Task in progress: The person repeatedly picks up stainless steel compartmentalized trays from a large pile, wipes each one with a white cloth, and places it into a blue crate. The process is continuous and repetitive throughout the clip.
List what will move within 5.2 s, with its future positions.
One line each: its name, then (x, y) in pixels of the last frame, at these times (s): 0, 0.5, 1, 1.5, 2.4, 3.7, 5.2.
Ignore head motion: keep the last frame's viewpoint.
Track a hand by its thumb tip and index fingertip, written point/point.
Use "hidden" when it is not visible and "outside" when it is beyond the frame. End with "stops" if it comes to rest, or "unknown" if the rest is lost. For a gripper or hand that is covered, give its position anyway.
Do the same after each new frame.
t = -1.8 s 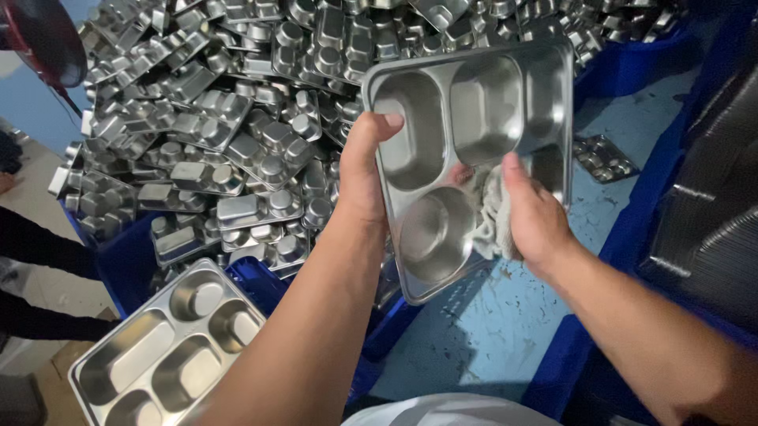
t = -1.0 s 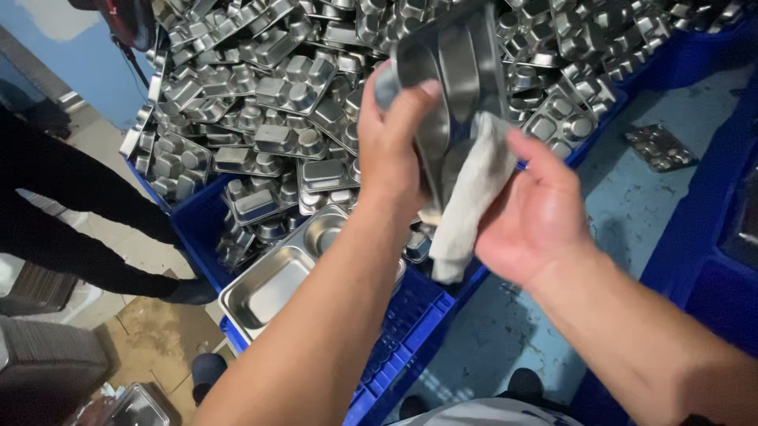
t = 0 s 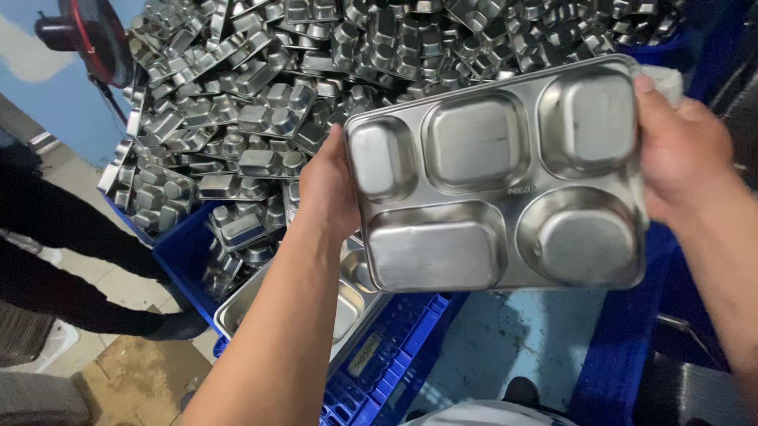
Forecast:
white cloth: (659, 95) (578, 107) (479, 143) (424, 164) (288, 260) (614, 188) (576, 143)
steel compartment tray: (497, 183) (466, 190) (499, 150) (370, 244) (316, 252) (310, 270) (310, 270)
left hand: (337, 124)/(371, 129) (357, 129)/(383, 138) (345, 167)/(361, 125) (300, 272)/(308, 272) (283, 290)/(237, 292) (604, 168)/(563, 146) (546, 125)/(549, 122)
right hand: (638, 79)/(598, 94) (543, 191)/(533, 170) (597, 115)/(574, 131) (419, 171)/(432, 156) (291, 294)/(280, 283) (622, 169)/(605, 162) (584, 117)/(568, 112)

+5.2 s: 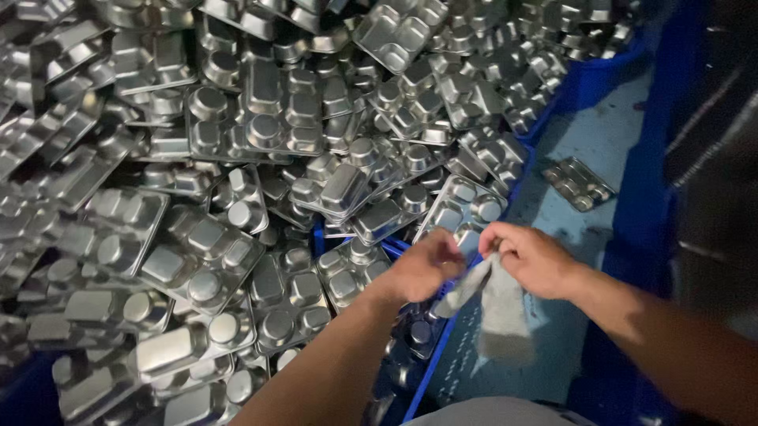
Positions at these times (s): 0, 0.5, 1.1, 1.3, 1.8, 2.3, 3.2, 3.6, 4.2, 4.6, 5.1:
white cloth: (497, 302) (444, 235) (404, 168) (405, 157) (403, 157) (406, 156) (415, 197) (407, 257) (398, 269) (384, 300) (393, 287)
left hand: (454, 263)/(459, 252) (407, 202)/(406, 201) (362, 178)/(353, 172) (350, 177)/(343, 177) (347, 188)/(334, 183) (348, 187)/(339, 181) (391, 226)/(393, 226) (399, 254)/(400, 257) (400, 291)/(384, 289) (323, 294)/(353, 286) (354, 292)/(364, 286)
right hand: (505, 260)/(482, 252) (471, 211)/(468, 199) (440, 134)/(441, 123) (434, 124)/(433, 116) (425, 120)/(426, 111) (428, 126)/(433, 117) (415, 164)/(414, 168) (416, 241)/(418, 245) (398, 255)/(385, 269) (389, 254)/(373, 276) (404, 256)/(393, 262)

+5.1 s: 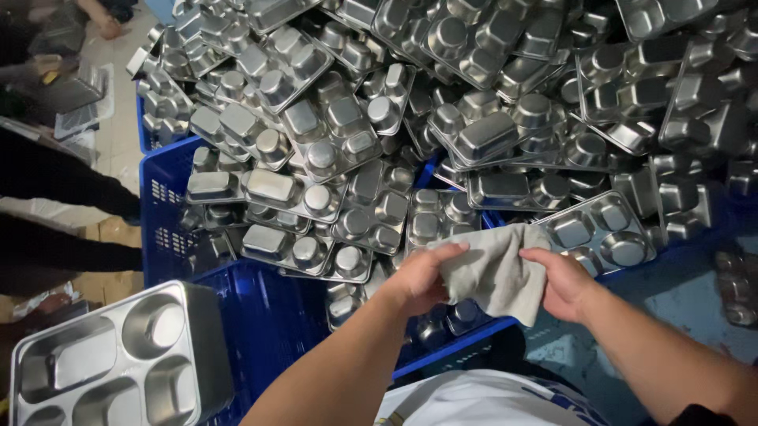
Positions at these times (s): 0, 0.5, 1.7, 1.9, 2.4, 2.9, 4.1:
white cloth: (495, 272) (485, 280) (560, 309) (575, 315) outside outside outside
steel compartment tray: (441, 222) (441, 222) (435, 263) (496, 258) outside outside outside
left hand: (462, 252)/(471, 253) (525, 319)/(524, 304) (393, 269)/(406, 280) (441, 244)/(449, 265) outside outside outside
right hand: (523, 252)/(505, 250) (521, 277)/(508, 286) (576, 297)/(554, 294) (601, 301)/(568, 295) outside outside outside

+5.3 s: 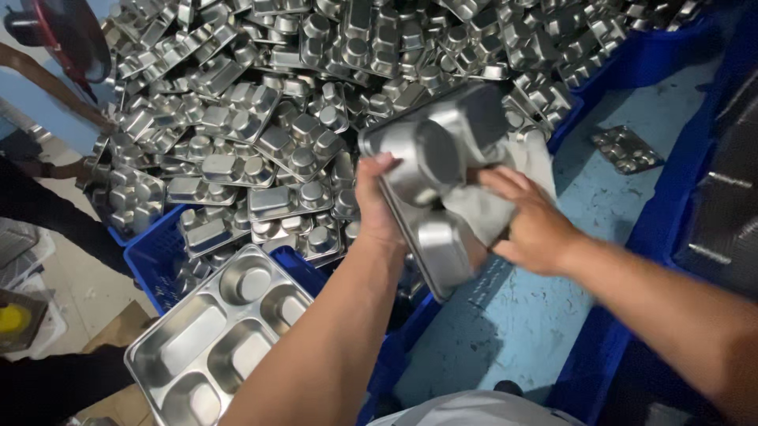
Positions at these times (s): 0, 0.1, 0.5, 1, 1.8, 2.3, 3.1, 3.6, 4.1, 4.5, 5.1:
white cloth: (497, 195) (494, 199) (493, 234) (565, 194) (582, 183) (518, 91) (520, 251) (548, 203) (555, 253) (490, 143) (464, 165)
steel compartment tray: (444, 183) (451, 178) (442, 146) (474, 185) (464, 187) (456, 198) (465, 123) (502, 130) (477, 143) (490, 193) (453, 182)
left hand: (386, 157)/(421, 135) (396, 156)/(440, 136) (374, 137)/(423, 108) (385, 157)/(441, 136) (346, 166)/(396, 142) (418, 175)/(467, 151) (379, 127)/(412, 107) (510, 258)/(541, 169) (413, 128)/(440, 128) (417, 133)/(465, 139) (438, 135)/(444, 120)
right hand: (479, 238)/(464, 182) (486, 241)/(472, 183) (475, 224)/(467, 209) (523, 162)/(536, 145) (565, 147)/(551, 158) (494, 111)/(500, 88) (443, 221)/(446, 201) (547, 148)/(540, 153) (513, 205)/(540, 217) (438, 258)/(441, 176) (482, 114)/(472, 97)

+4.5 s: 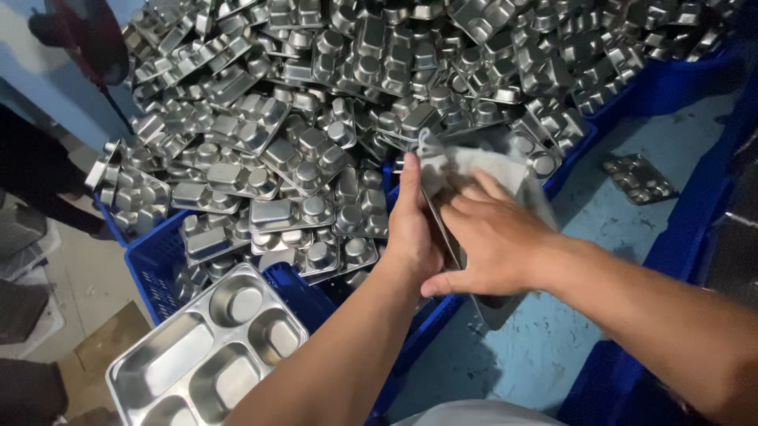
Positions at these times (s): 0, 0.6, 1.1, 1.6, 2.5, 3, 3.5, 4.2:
white cloth: (480, 175) (453, 196) (484, 203) (467, 187) (502, 184) (517, 193) (569, 222) (478, 205)
steel compartment tray: (480, 225) (441, 213) (469, 250) (461, 235) (441, 144) (464, 175) (471, 227) (492, 255)
left hand: (406, 163)/(457, 168) (425, 166)/(434, 149) (419, 205)/(438, 177) (415, 183)/(427, 178) (341, 132)/(380, 105) (356, 148)/(402, 128) (389, 161)/(430, 153) (411, 194)/(447, 201)
right hand: (424, 290)/(430, 205) (471, 146)/(463, 128) (461, 198)/(461, 184) (459, 242)/(432, 218) (546, 152)/(525, 153) (523, 230)/(516, 204) (549, 190)/(536, 176) (522, 167)/(506, 166)

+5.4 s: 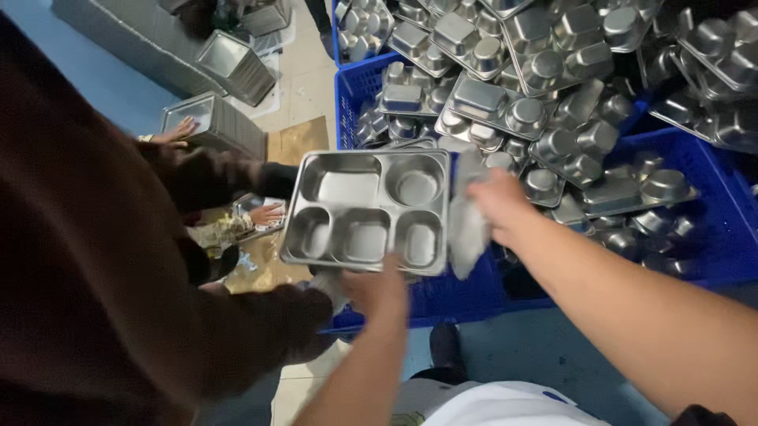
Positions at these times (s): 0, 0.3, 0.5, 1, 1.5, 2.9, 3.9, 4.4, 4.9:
white cloth: (468, 213) (458, 224) (522, 220) (655, 320) (725, 293) (736, 336) outside outside outside
steel compartment tray: (634, 192) (634, 192) (634, 192) (634, 192) (634, 192) (679, 224) outside outside hidden
left hand: (392, 258)/(347, 274) (426, 260)/(432, 282) (477, 221)/(480, 237) (644, 270)/(621, 276) (718, 276)/(703, 276) (674, 262)/(675, 238) outside outside outside
right hand: (468, 187)/(473, 173) (459, 207)/(459, 184) (547, 207)/(537, 183) (695, 305)/(668, 276) (725, 305)/(716, 287) outside/(728, 327) outside outside outside

